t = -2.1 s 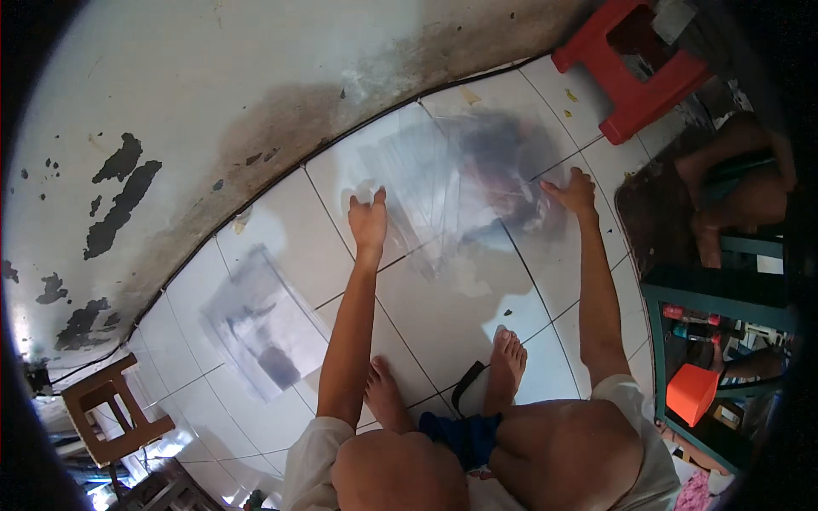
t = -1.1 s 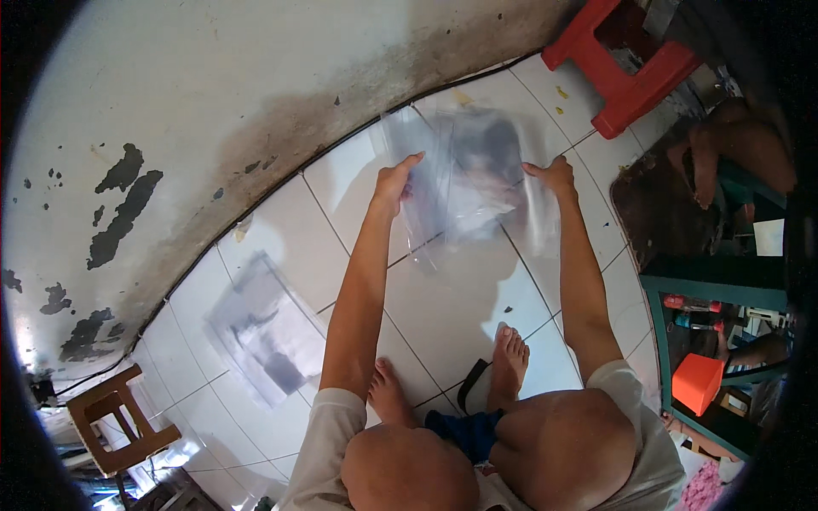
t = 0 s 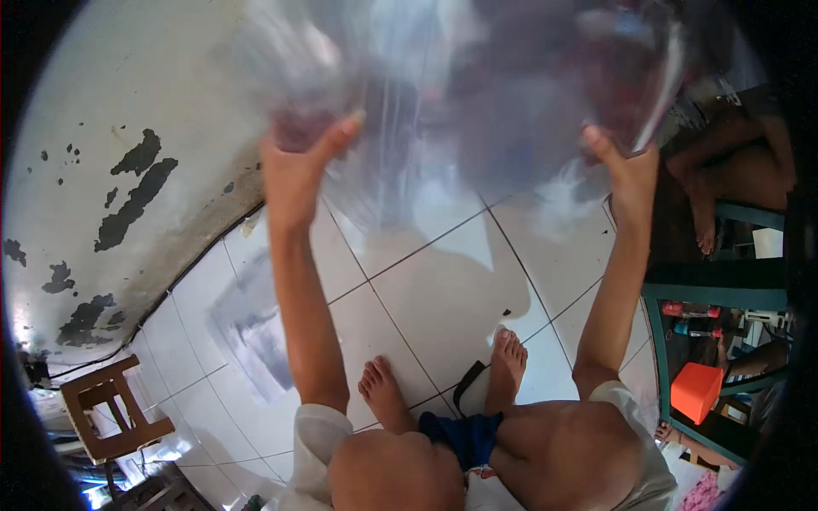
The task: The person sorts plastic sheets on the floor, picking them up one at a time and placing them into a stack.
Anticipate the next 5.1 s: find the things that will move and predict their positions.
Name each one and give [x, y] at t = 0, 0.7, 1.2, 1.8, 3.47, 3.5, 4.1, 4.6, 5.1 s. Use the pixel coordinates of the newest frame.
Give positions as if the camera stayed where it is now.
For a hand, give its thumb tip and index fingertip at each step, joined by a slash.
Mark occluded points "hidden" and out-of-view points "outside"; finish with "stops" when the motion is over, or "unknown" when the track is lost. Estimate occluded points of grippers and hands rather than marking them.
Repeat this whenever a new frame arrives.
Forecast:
stack of clear plastic sheets: [467, 96] [428, 196] [432, 229] [409, 256] [422, 251] [419, 253] [423, 249] [432, 248] [448, 252]
left hand: [355, 123]/[329, 103] [338, 215]/[330, 204] [369, 245]/[366, 239] [342, 267]/[326, 258] [380, 245]/[374, 236] [375, 247]/[367, 238] [368, 234]/[339, 236] [391, 223]/[353, 217] [421, 219]/[404, 215]
right hand: [585, 126]/[598, 109] [512, 200]/[523, 174] [602, 182]/[582, 150] [510, 231]/[505, 230] [474, 279]/[473, 276] [471, 286]/[468, 284] [498, 235]/[526, 224] [491, 242]/[515, 236] [494, 240]/[518, 238]

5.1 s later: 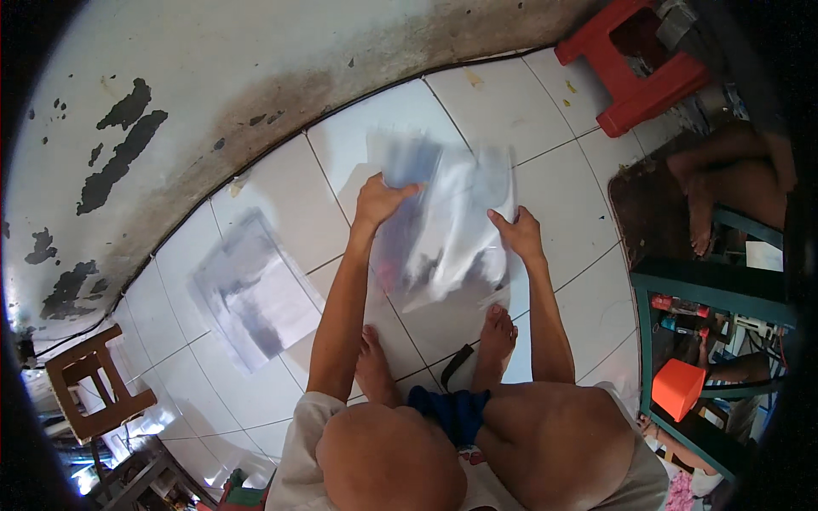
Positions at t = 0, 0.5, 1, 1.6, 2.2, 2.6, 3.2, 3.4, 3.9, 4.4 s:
stack of clear plastic sheets: [442, 220] [423, 203] [407, 173] [405, 163] [395, 120] [407, 142] [400, 211] [398, 215] [392, 210] [382, 134]
left hand: [417, 183]/[398, 178] [376, 205]/[365, 185] [344, 189]/[331, 171] [320, 180]/[303, 160] [302, 163]/[294, 151] [368, 176]/[360, 170] [348, 219]/[348, 221] [350, 218]/[346, 219] [342, 207]/[335, 208] [329, 191]/[322, 183]
right hand: [490, 210]/[514, 211] [497, 214]/[504, 202] [508, 169]/[516, 150] [500, 149]/[505, 121] [504, 104]/[511, 78] [490, 124]/[494, 110] [476, 174]/[480, 170] [468, 199]/[479, 189] [442, 190]/[462, 171] [469, 132]/[480, 113]

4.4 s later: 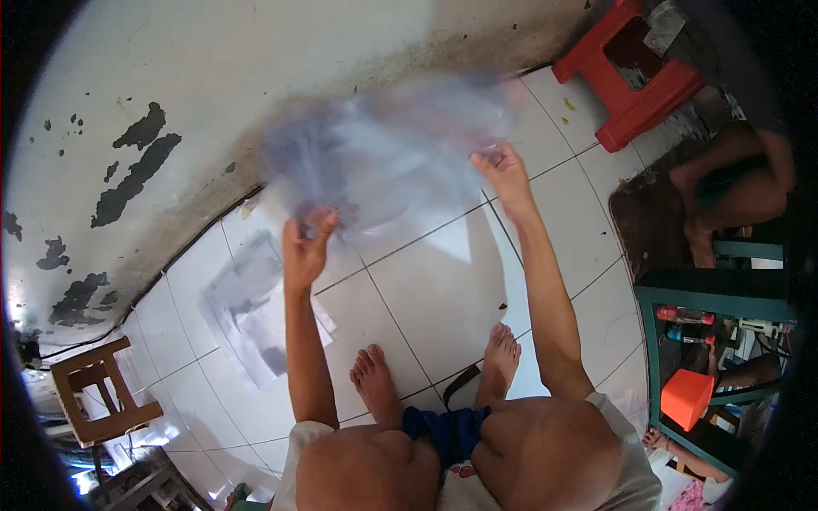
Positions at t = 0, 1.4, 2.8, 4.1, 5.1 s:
stack of clear plastic sheets: [390, 160] [423, 200] [420, 233] [386, 192] [266, 313]
left hand: [340, 214]/[333, 206] [357, 195]/[352, 185] [399, 234]/[386, 221] [338, 234]/[335, 236] [232, 330]/[232, 337]
right hand: [472, 156]/[483, 138] [482, 175]/[489, 164] [472, 231]/[485, 196] [436, 214]/[442, 203] [297, 301]/[310, 268]

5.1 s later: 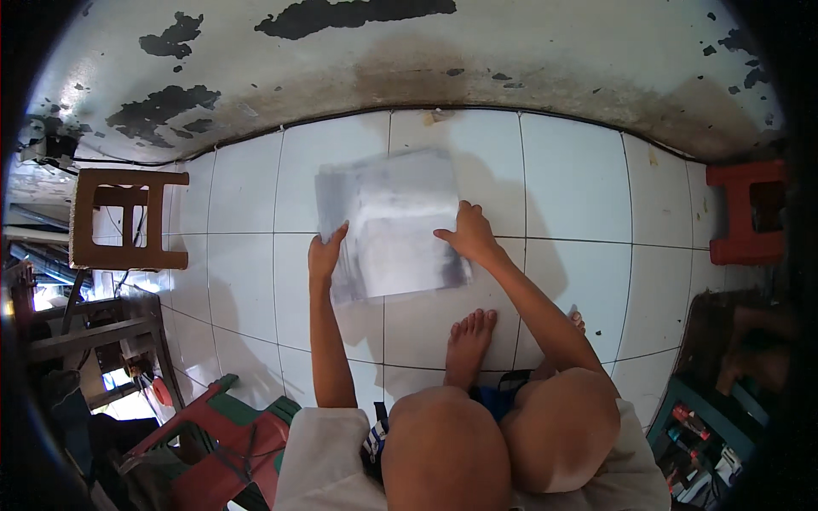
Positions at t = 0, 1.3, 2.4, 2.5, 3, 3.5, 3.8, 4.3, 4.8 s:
stack of clear plastic sheets: [394, 225] [522, 183] [533, 242] [532, 233] [538, 244] [535, 208] [555, 206] [653, 219] [638, 218]
stack of clear plastic sheets: [396, 230] [526, 179] [537, 238] [536, 230] [542, 241] [540, 207] [561, 206] [657, 218] [642, 217]
left hand: [345, 223]/[331, 229] [442, 223]/[426, 205] [467, 209]/[461, 181] [470, 211]/[463, 189] [478, 209]/[476, 197] [492, 217]/[482, 207] [517, 204]/[502, 203] [630, 215]/[611, 210] [630, 205]/[608, 203]
right hand: [438, 231]/[465, 207] [604, 209]/[602, 206] [600, 209]/[596, 210] [597, 213]/[599, 216] [615, 218]/[601, 215] [590, 227]/[594, 212] [598, 213]/[609, 198] [676, 217]/[689, 209] [660, 214]/[677, 214]

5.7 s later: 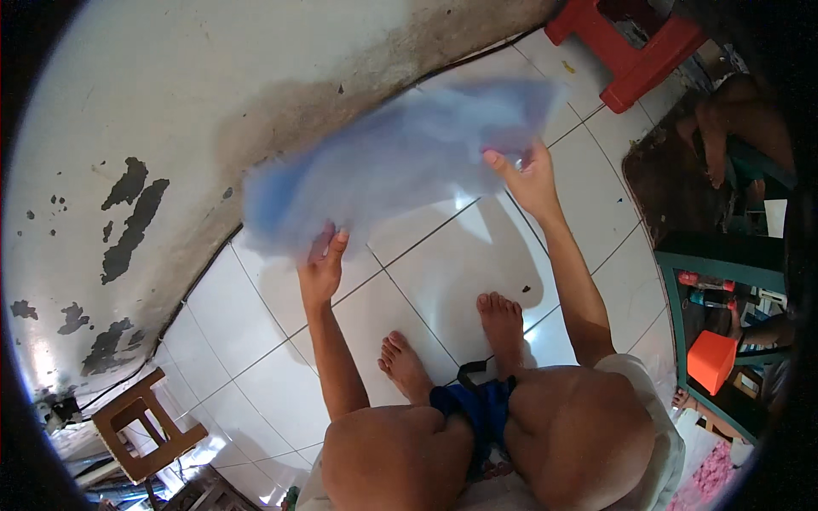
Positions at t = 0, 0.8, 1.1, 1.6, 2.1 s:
stack of clear plastic sheets: [403, 160] [398, 218] [383, 192] [394, 206] [415, 233]
stack of clear plastic sheets: [403, 160] [398, 218] [383, 192] [394, 206] [415, 233]
left hand: [347, 231]/[324, 212] [339, 231]/[326, 220] [328, 238]/[325, 232] [336, 227]/[341, 229] [366, 244]/[350, 246]
right hand: [482, 154]/[493, 132] [458, 172]/[459, 162] [455, 173]/[461, 161] [457, 180]/[459, 167] [449, 227]/[443, 204]

